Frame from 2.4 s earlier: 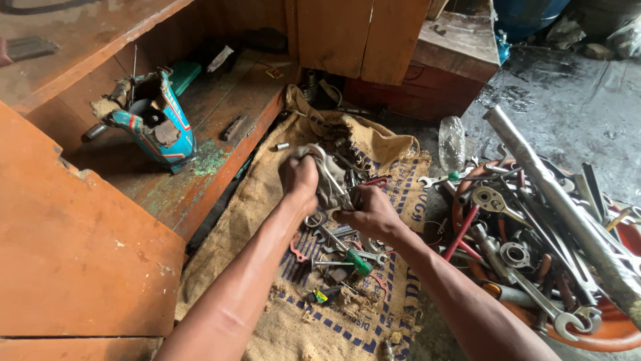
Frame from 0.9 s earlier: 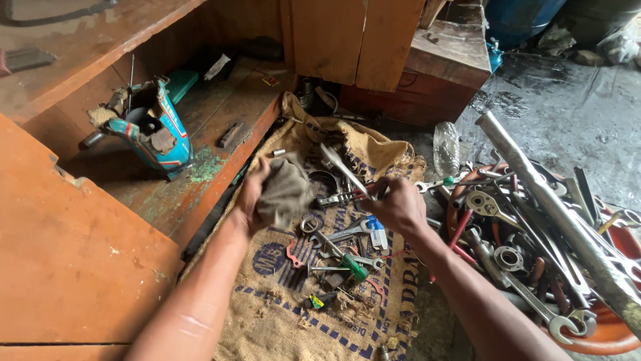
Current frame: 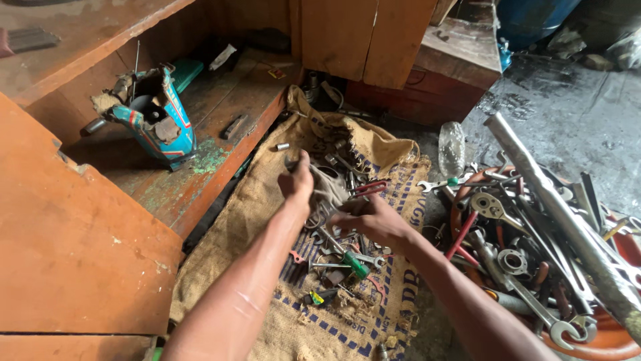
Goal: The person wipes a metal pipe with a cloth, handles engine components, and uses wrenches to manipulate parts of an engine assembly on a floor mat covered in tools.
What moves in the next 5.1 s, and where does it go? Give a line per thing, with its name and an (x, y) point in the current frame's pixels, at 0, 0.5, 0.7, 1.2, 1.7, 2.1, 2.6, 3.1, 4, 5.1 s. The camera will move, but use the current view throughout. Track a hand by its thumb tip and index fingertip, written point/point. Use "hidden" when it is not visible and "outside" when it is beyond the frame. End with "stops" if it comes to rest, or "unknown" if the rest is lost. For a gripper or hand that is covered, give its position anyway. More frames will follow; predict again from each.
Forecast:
grey cloth rag: (324, 189) (342, 218) (349, 214) (340, 219) (328, 195) (330, 172) (367, 206) (366, 191) (384, 151) (297, 182)
large open-end wrench: (329, 216) (326, 177) (359, 181) (379, 179) (392, 166) (391, 167) (401, 172) (467, 171) (590, 200) hidden
left hand: (301, 156)/(310, 172) (338, 194)/(338, 212) (344, 221)/(346, 217) (352, 207)/(349, 212) (330, 187)/(333, 184) (357, 177)/(346, 165) (361, 191)/(375, 194) (369, 176)/(374, 184) (370, 126)/(377, 133) (284, 173)/(290, 167)
right hand: (331, 228)/(336, 223) (346, 231)/(354, 226) (358, 183)/(353, 192) (391, 160)/(383, 172) (417, 152)/(401, 158) (422, 156)/(399, 167) (431, 152)/(424, 158) (486, 156)/(468, 157) (597, 210)/(592, 198) (386, 250)/(386, 247)

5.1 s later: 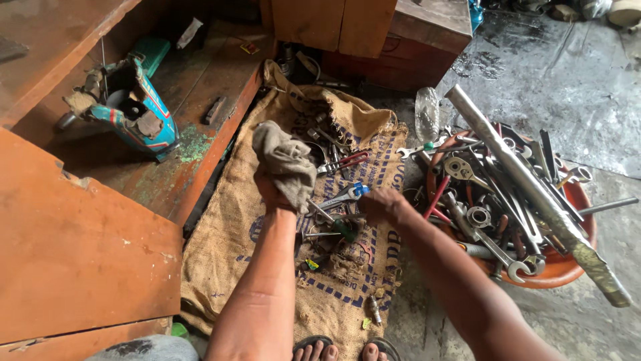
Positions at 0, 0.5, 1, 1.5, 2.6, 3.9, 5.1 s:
grey cloth rag: (285, 162) (306, 172) (314, 173) (312, 174) (329, 180) (320, 161) (324, 170)
small open-end wrench: (351, 220) (365, 156) (344, 169) (324, 182) (359, 154) (338, 158) (342, 161)
left hand: (272, 154)/(277, 149) (294, 158)/(295, 156) (308, 159)/(312, 157) (305, 157)/(308, 152) (322, 174)/(328, 173) (317, 147)/(321, 149) (318, 166)/(328, 157)
right hand: (371, 217)/(370, 215) (387, 151)/(386, 163) (325, 165)/(324, 175) (327, 184)/(333, 191) (368, 152)/(367, 156) (333, 162)/(331, 161) (342, 168)/(337, 164)

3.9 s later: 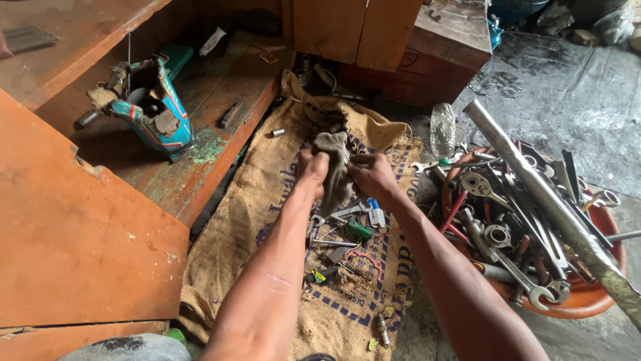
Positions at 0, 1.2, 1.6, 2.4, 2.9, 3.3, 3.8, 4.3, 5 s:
grey cloth rag: (334, 165) (337, 175) (336, 160) (295, 140) (303, 150) (310, 157) (315, 146) (298, 161) (283, 139)
small open-end wrench: (353, 163) (356, 167) (355, 157) (463, 182) (444, 190) (437, 188) hidden hidden hidden
medium open-end wrench: (345, 212) (345, 212) (345, 212) (345, 212) (345, 212) (345, 212) (345, 212) (345, 212) (339, 173)
left hand: (332, 151)/(335, 154) (331, 171)/(342, 162) (323, 156)/(330, 148) (275, 114)/(294, 111) (285, 126)/(311, 122) (289, 133)/(306, 130) (295, 125)/(317, 120) (274, 131)/(292, 139) (261, 132)/(279, 122)
right hand: (348, 166)/(345, 166) (356, 173)/(351, 169) (360, 158)/(354, 158) (476, 181)/(470, 182) (461, 198)/(460, 195) (443, 174)/(443, 180) (446, 174)/(453, 179) (382, 196)/(375, 195) (372, 166)/(372, 171)

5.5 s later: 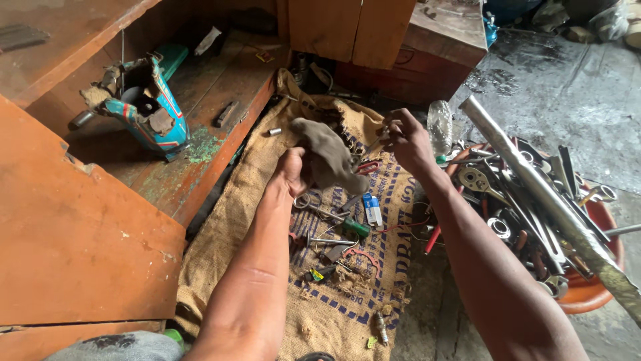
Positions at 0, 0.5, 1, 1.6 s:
grey cloth rag: (327, 153) (344, 166) (322, 150) (320, 160)
medium open-end wrench: (373, 146) (349, 138) (333, 180) (329, 180)
left hand: (314, 149)/(324, 150) (341, 139)/(349, 148) (318, 132)/(326, 137) (316, 125)/(314, 133)
right hand: (390, 129)/(382, 120) (352, 141)/(350, 137) (340, 174)/(336, 170) (328, 178)/(329, 189)

